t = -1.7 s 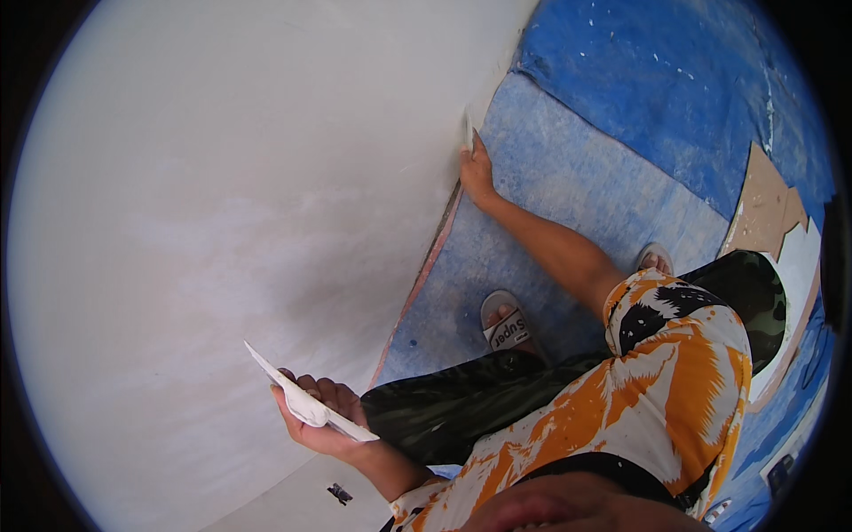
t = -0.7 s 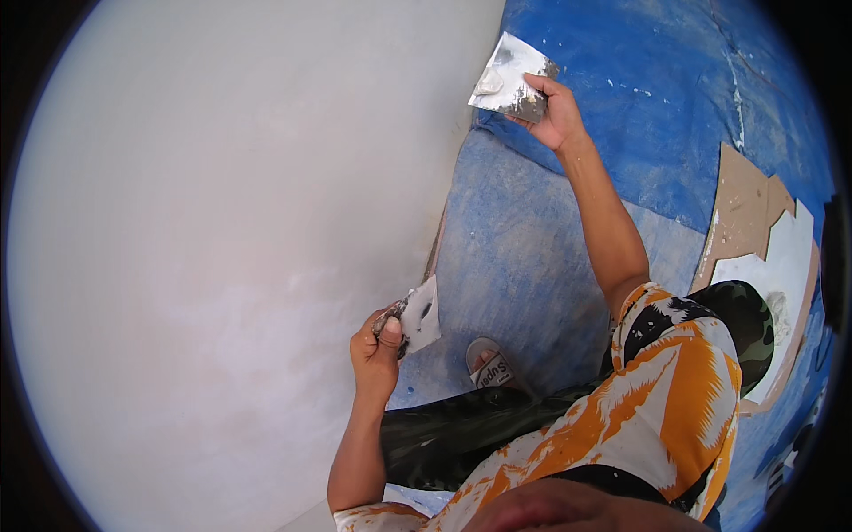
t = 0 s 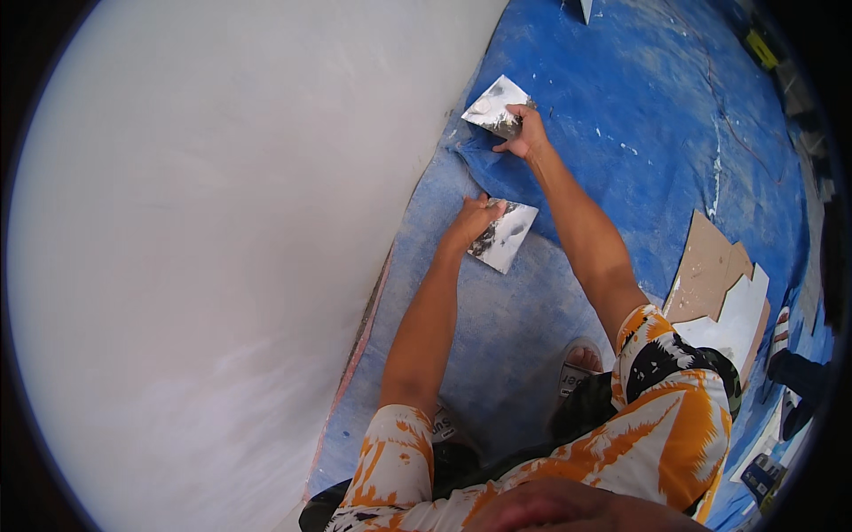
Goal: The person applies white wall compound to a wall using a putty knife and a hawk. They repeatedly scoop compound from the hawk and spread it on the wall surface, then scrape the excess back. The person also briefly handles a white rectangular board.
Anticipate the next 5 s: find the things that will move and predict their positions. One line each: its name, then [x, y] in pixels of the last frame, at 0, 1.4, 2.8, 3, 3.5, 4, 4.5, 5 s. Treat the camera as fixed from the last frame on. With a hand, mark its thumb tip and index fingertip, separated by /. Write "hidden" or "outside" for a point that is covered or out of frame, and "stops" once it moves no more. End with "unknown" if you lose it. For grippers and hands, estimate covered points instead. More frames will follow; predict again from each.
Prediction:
metal putty scraper: [498, 108] [483, 161] [473, 222] [472, 220] [473, 224] [469, 220] stops
metal putty scraper: [503, 235] [486, 241] [490, 286] [490, 283] [490, 285] [487, 280] stops
dark blue tarp: [626, 153] [626, 122] [619, 131] [622, 130] [623, 130] [619, 129] stops
left hand: [503, 203]/[486, 203] [456, 206]/[480, 194] [460, 263]/[468, 259] [457, 262]/[466, 258] [455, 263]/[464, 260] [455, 258]/[463, 254] stops
right hand: [508, 105]/[499, 105] [502, 151]/[480, 137] [491, 120]/[481, 121] [494, 117]/[485, 120] [499, 119]/[491, 114] [483, 158]/[470, 145] [480, 159]/[459, 156] [487, 149]/[477, 148]

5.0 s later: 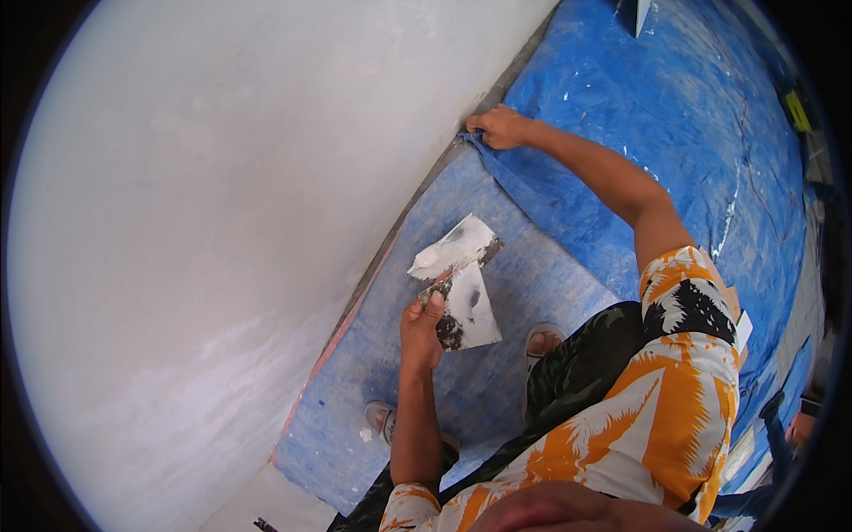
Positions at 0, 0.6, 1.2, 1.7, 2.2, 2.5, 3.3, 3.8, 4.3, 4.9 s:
metal putty scraper: [455, 247] [454, 246] [453, 247] [453, 244] [450, 244] [443, 234] [513, 296] [511, 255] [501, 102] [460, 95]
metal putty scraper: [463, 310] [462, 309] [462, 308] [462, 308] [460, 311] [464, 307] [441, 241] [468, 292] [508, 227] [519, 229]
left hand: [440, 293]/[448, 275] [439, 292]/[447, 275] [437, 293]/[444, 279] [437, 293]/[444, 276] [431, 295]/[439, 275] [427, 296]/[439, 265] [419, 238]/[441, 218] [455, 327]/[451, 282] [507, 211]/[504, 205] [529, 199]/[514, 201]
right hand: [488, 136]/[478, 132] [489, 134]/[475, 133] [463, 154]/[460, 136] [468, 145]/[467, 131] [499, 140]/[496, 127] [491, 206]/[460, 209] [520, 299]/[506, 302] [544, 249]/[516, 238] [518, 100]/[504, 94] [461, 86]/[456, 87]

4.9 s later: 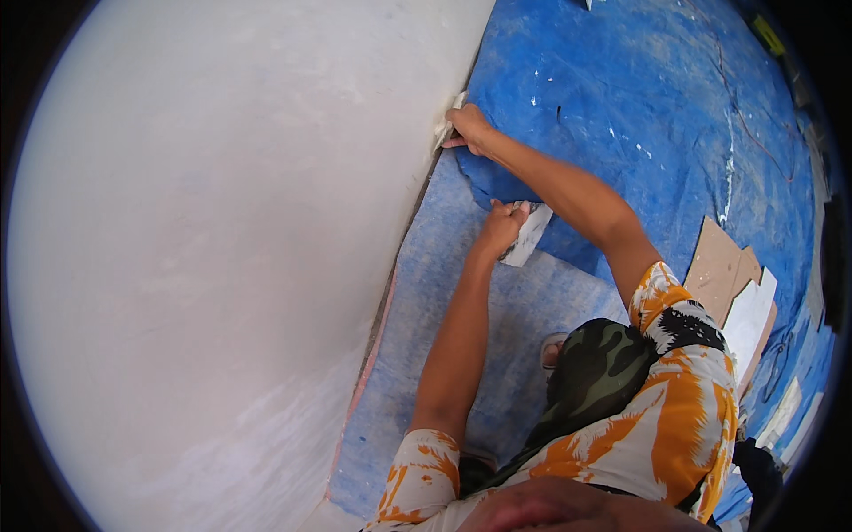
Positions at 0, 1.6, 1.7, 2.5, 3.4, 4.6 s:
metal putty scraper: [451, 121] [453, 119] [457, 117] [451, 148] [444, 168] [447, 184]
metal putty scraper: [526, 233] [526, 238] [527, 235] [481, 260] [434, 388] [384, 476]
left hand: [528, 202]/[519, 208] [531, 209]/[527, 220] [532, 208]/[527, 219] [468, 234]/[470, 233] [413, 362]/[435, 360] [336, 463]/[370, 442]
right hand: [450, 112]/[448, 115] [455, 114]/[449, 117] [454, 117]/[449, 120] [450, 146]/[444, 145] [441, 164]/[435, 161] [448, 180]/[443, 179]

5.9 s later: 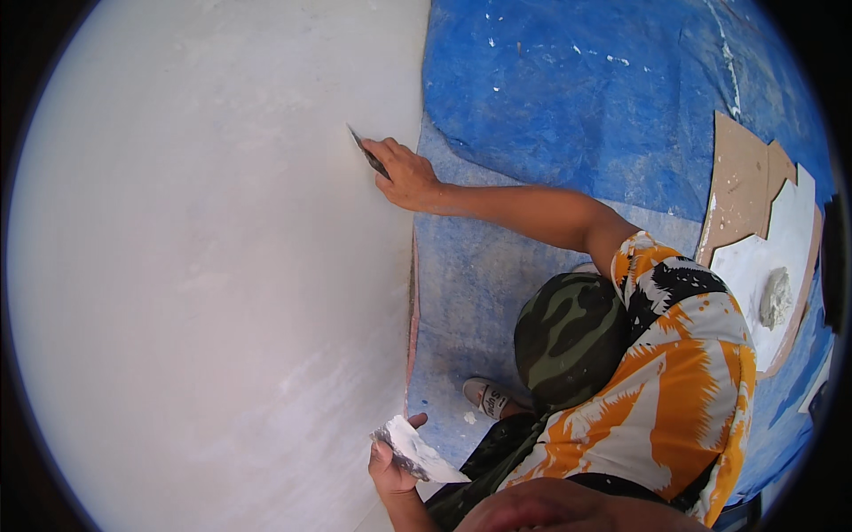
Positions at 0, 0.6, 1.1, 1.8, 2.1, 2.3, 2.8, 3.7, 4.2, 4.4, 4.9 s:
metal putty scraper: [369, 153] [393, 138] [365, 283] [482, 77] [458, 141] [464, 134] [465, 123] [456, 109] [436, 101] [425, 99] [446, 100]
metal putty scraper: [418, 452] [407, 466] [324, 270] [368, 294] [414, 384] [410, 397] [432, 401] [425, 392] [433, 402] [429, 390] [443, 403]
left hand: [369, 449]/[399, 421] [358, 464]/[379, 433] [306, 277]/[328, 260] [366, 316]/[359, 292] [405, 404]/[404, 384] [403, 414]/[401, 398] [420, 424]/[417, 408] [415, 418]/[412, 400] [421, 423]/[419, 406] [418, 413]/[417, 396] [426, 427]/[423, 412]
right hand: [388, 169]/[377, 143] [396, 158]/[395, 135] [405, 289]/[343, 313] [494, 62]/[449, 68] [462, 136]/[458, 132] [463, 131]/[461, 127] [467, 120]/[463, 117] [452, 109]/[452, 101] [432, 102]/[435, 94] [434, 108]/[437, 93] [441, 92]/[444, 91]

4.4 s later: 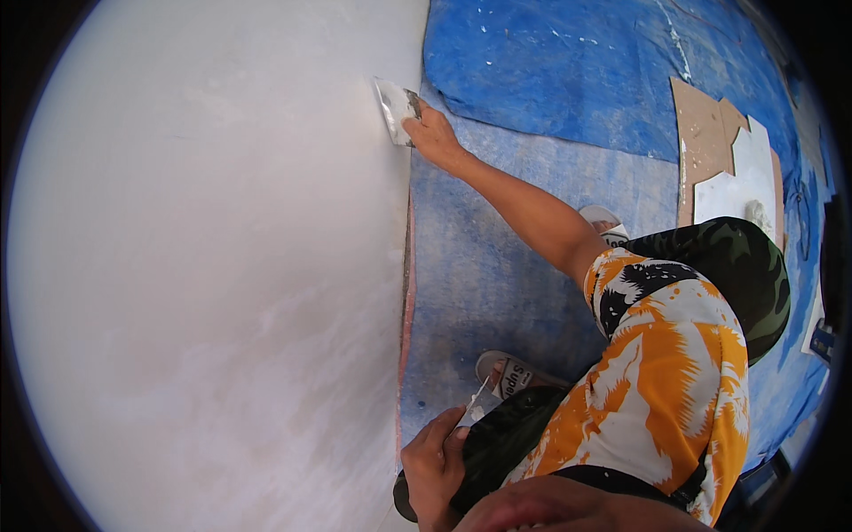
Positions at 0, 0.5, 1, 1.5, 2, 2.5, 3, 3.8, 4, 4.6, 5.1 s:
metal putty scraper: [398, 110] [417, 107] [423, 139] [418, 150] [345, 122] [413, 431] [417, 296] [416, 155] [381, 133] [391, 152] [424, 144]
metal putty scraper: [470, 406] [485, 415] [492, 406] [476, 399] [475, 413] [346, 372] [390, 396] [423, 428] stops
left hand: [465, 430]/[460, 415] [475, 441]/[468, 427] [477, 433]/[469, 418] [469, 424]/[461, 409] [468, 431]/[460, 418] [345, 408]/[360, 382] [405, 424]/[384, 408] [400, 459]/[400, 440] [396, 452]/[401, 437] stops
right hand: [409, 118]/[408, 102] [411, 100]/[412, 98] [421, 135]/[417, 127] [417, 161]/[412, 147] [368, 145]/[355, 110] [435, 409]/[402, 440] [435, 263]/[403, 275] [410, 149]/[407, 146] [392, 154]/[391, 133] [395, 176]/[397, 153] [420, 141]/[419, 138]

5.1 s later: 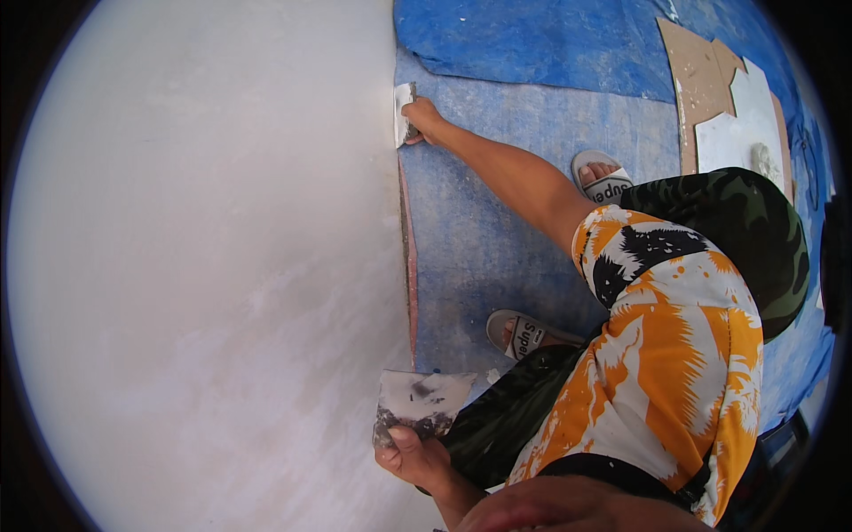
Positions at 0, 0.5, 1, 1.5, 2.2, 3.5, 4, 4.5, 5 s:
metal putty scraper: [406, 114] [410, 138] [390, 160] [353, 216] [358, 173] [441, 140] [344, 146] [406, 161] [394, 18]
metal putty scraper: [421, 404] [421, 401] [418, 404] [418, 406] [418, 413] [397, 392] [409, 397] [377, 377] [355, 332]
left hand: [393, 433]/[400, 419] [393, 429]/[400, 417] [391, 437]/[397, 413] [388, 437]/[394, 415] [385, 443]/[389, 423] [341, 387]/[351, 356] [354, 400]/[363, 365] [321, 408]/[312, 365] [300, 336]/[312, 302]
right hand: [401, 113]/[401, 109] [408, 141]/[402, 133] [400, 180]/[389, 156] [383, 212]/[364, 183] [377, 194]/[369, 162] [439, 144]/[432, 137] [370, 178]/[355, 135] [406, 168]/[403, 151] [409, 34]/[401, 24]

